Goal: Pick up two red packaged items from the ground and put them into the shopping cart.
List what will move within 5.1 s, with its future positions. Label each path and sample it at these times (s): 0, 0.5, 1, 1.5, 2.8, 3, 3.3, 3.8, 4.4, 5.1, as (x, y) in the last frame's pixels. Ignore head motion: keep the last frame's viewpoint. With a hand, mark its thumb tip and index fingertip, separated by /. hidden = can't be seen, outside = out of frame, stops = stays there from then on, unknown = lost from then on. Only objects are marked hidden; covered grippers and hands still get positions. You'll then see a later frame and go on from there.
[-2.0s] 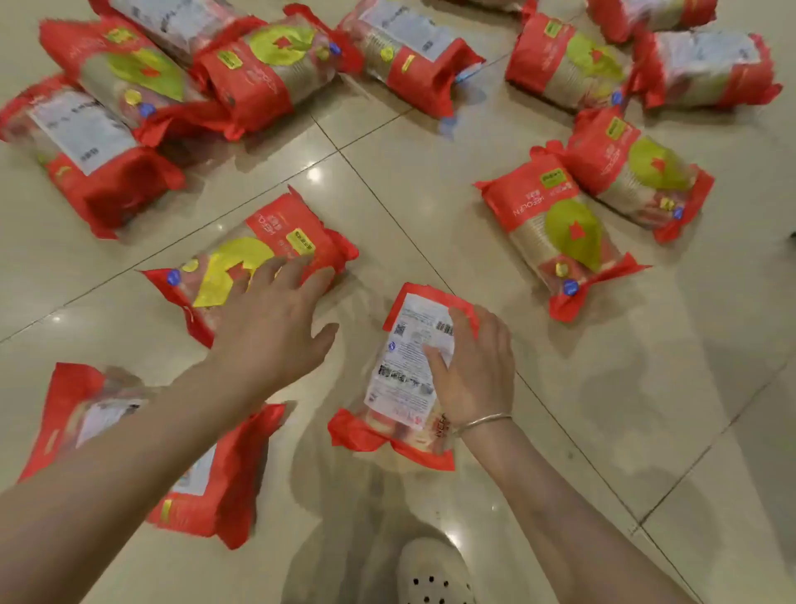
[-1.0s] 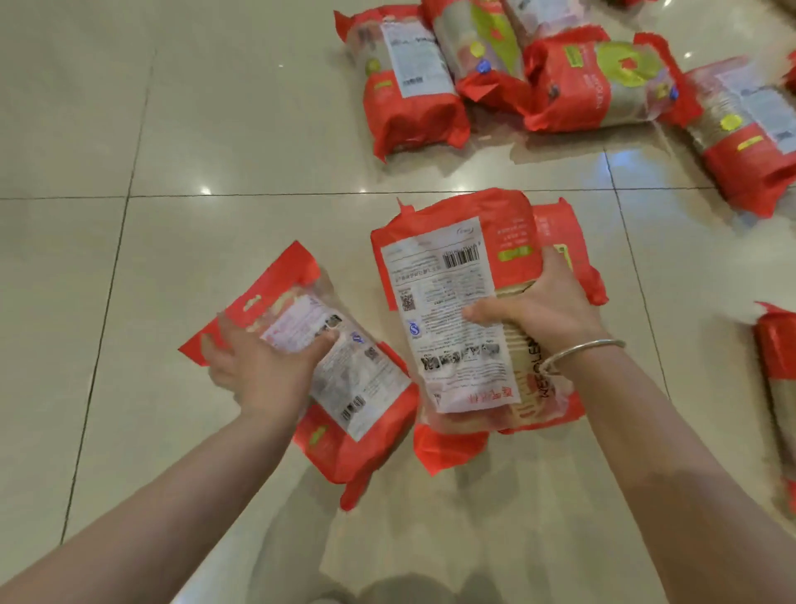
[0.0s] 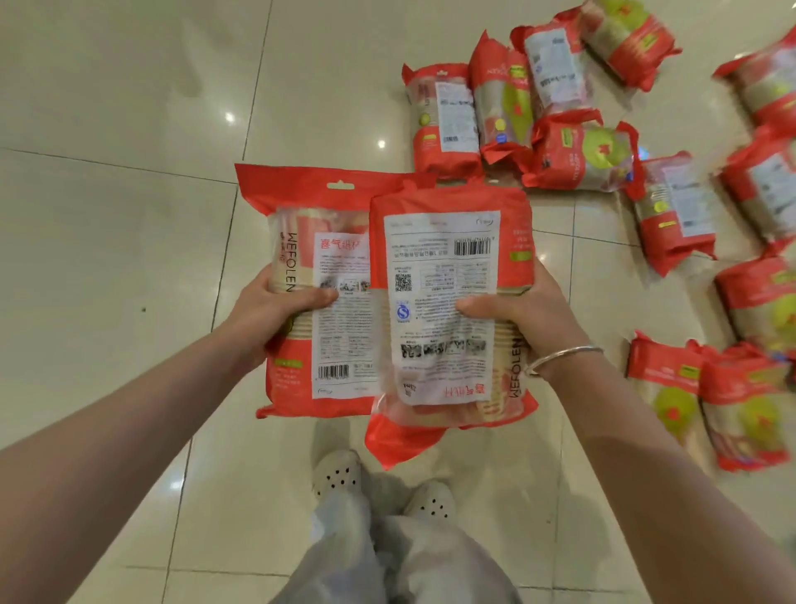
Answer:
red pack of paper cups: (453, 309) hidden hidden hidden hidden hidden hidden hidden outside outside
red pack of paper cups: (321, 293) hidden hidden hidden hidden hidden hidden hidden outside outside

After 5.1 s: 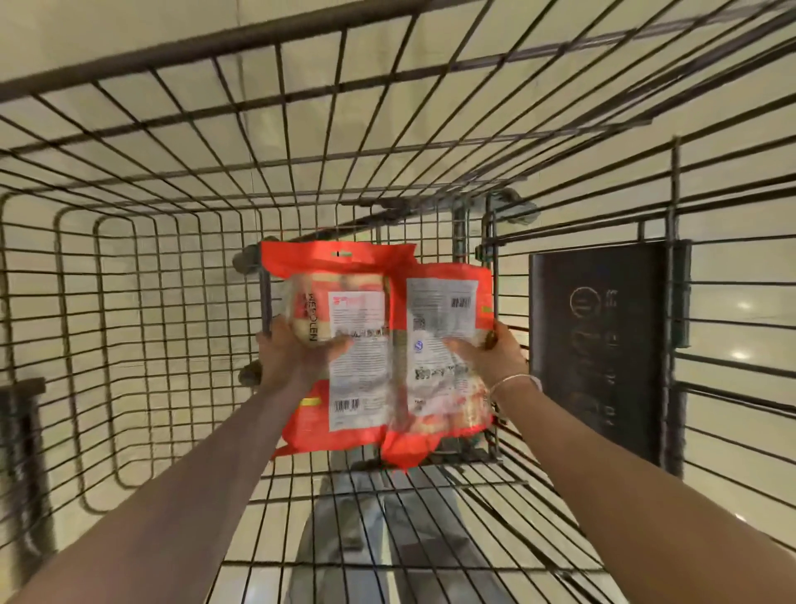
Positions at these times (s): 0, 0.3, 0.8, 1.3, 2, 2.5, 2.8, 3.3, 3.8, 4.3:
left hand: (361, 336)/(300, 319) (360, 326)/(308, 280) unknown
right hand: (443, 343)/(467, 326) (459, 327)/(485, 300) unknown

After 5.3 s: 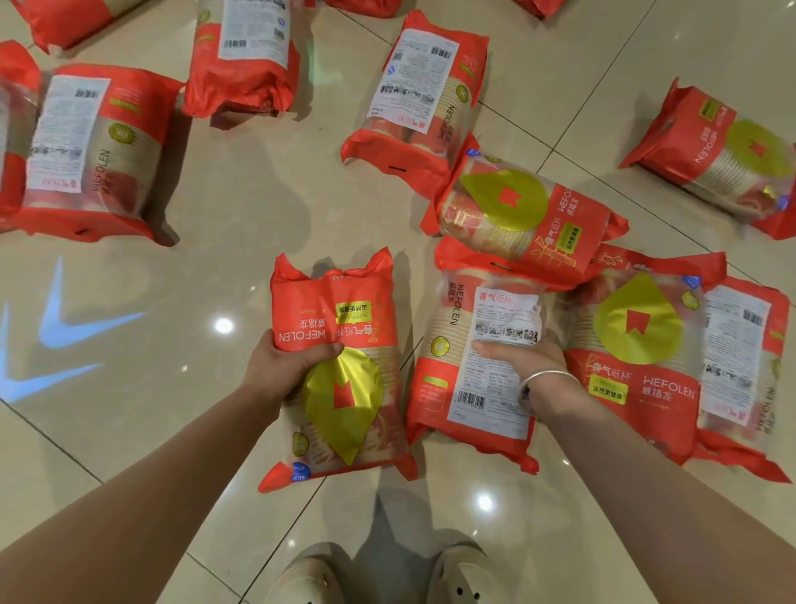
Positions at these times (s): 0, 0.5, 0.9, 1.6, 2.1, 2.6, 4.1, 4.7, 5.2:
red pack of paper cups with gold leaf: (340, 371) (272, 258) hidden hidden hidden hidden hidden hidden hidden
red pack of paper cups: (483, 359) (527, 235) hidden hidden hidden hidden hidden hidden hidden
left hand: (347, 346)/(306, 327) (261, 209)/(216, 190) unknown
right hand: (475, 352)/(504, 342) (516, 242)/(534, 193) unknown

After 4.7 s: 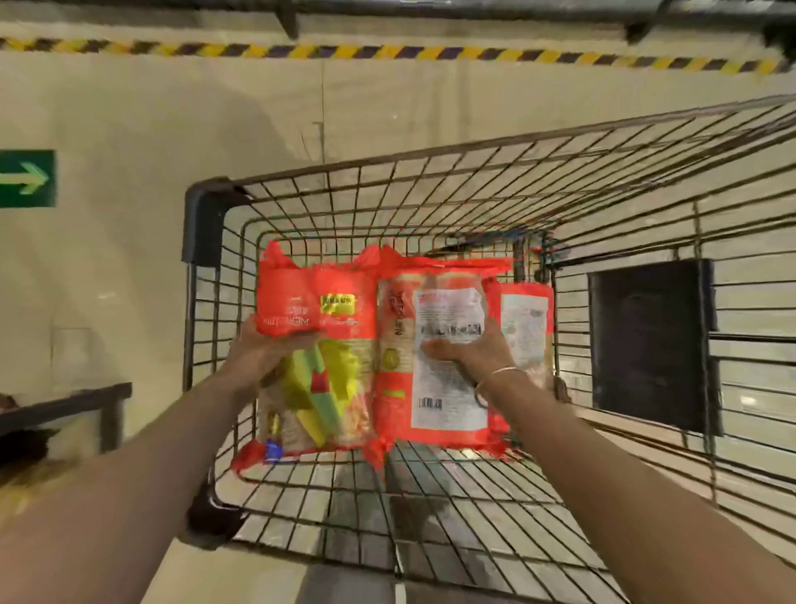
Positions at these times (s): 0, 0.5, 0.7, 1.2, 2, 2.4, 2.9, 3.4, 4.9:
red pack of paper cups with gold leaf: (317, 355) (315, 340) (314, 338) (326, 370) stops
red pack of paper cups: (438, 355) (420, 341) (419, 338) (418, 347) stops
left hand: (323, 346)/(311, 323) (332, 327)/(278, 317) (325, 320)/(277, 306) (547, 208)/(514, 43) unknown
right hand: (416, 347)/(456, 319) (399, 329)/(450, 317) (399, 330)/(456, 300) (638, 269)/(748, 186) unknown

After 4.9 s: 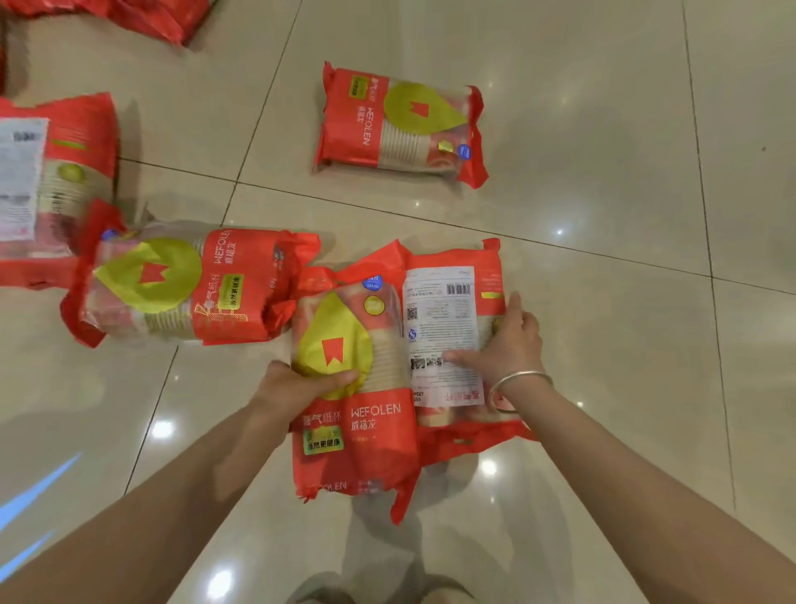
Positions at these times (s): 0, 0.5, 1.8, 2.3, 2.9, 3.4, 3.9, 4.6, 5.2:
right hand: (441, 361)/(511, 297) (456, 356)/(501, 331) unknown

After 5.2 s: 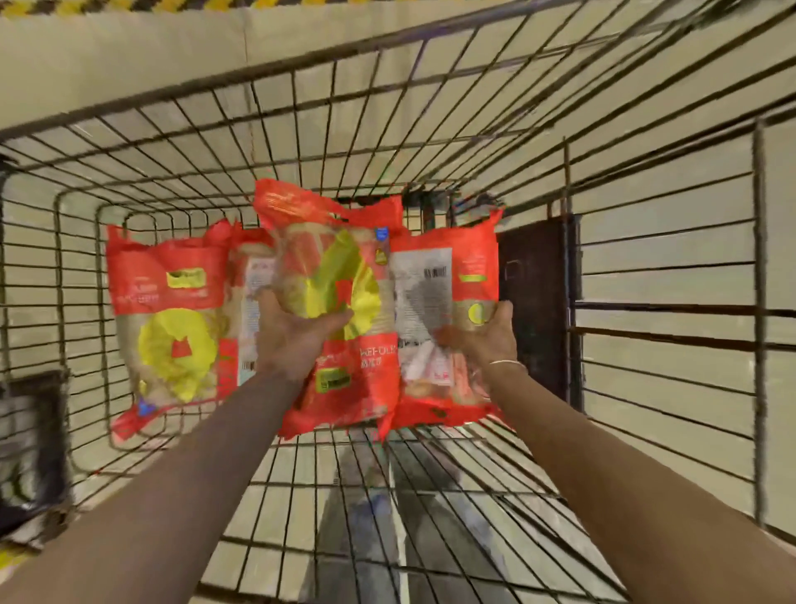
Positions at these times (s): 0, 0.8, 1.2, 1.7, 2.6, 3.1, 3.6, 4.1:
red pack of paper cups with gold leaf: (336, 311) (353, 334) (353, 334) hidden hidden hidden hidden hidden
left hand: (352, 312)/(295, 292) (384, 275)/(316, 193) unknown
right hand: (424, 334)/(477, 315) (484, 290)/(539, 228) unknown

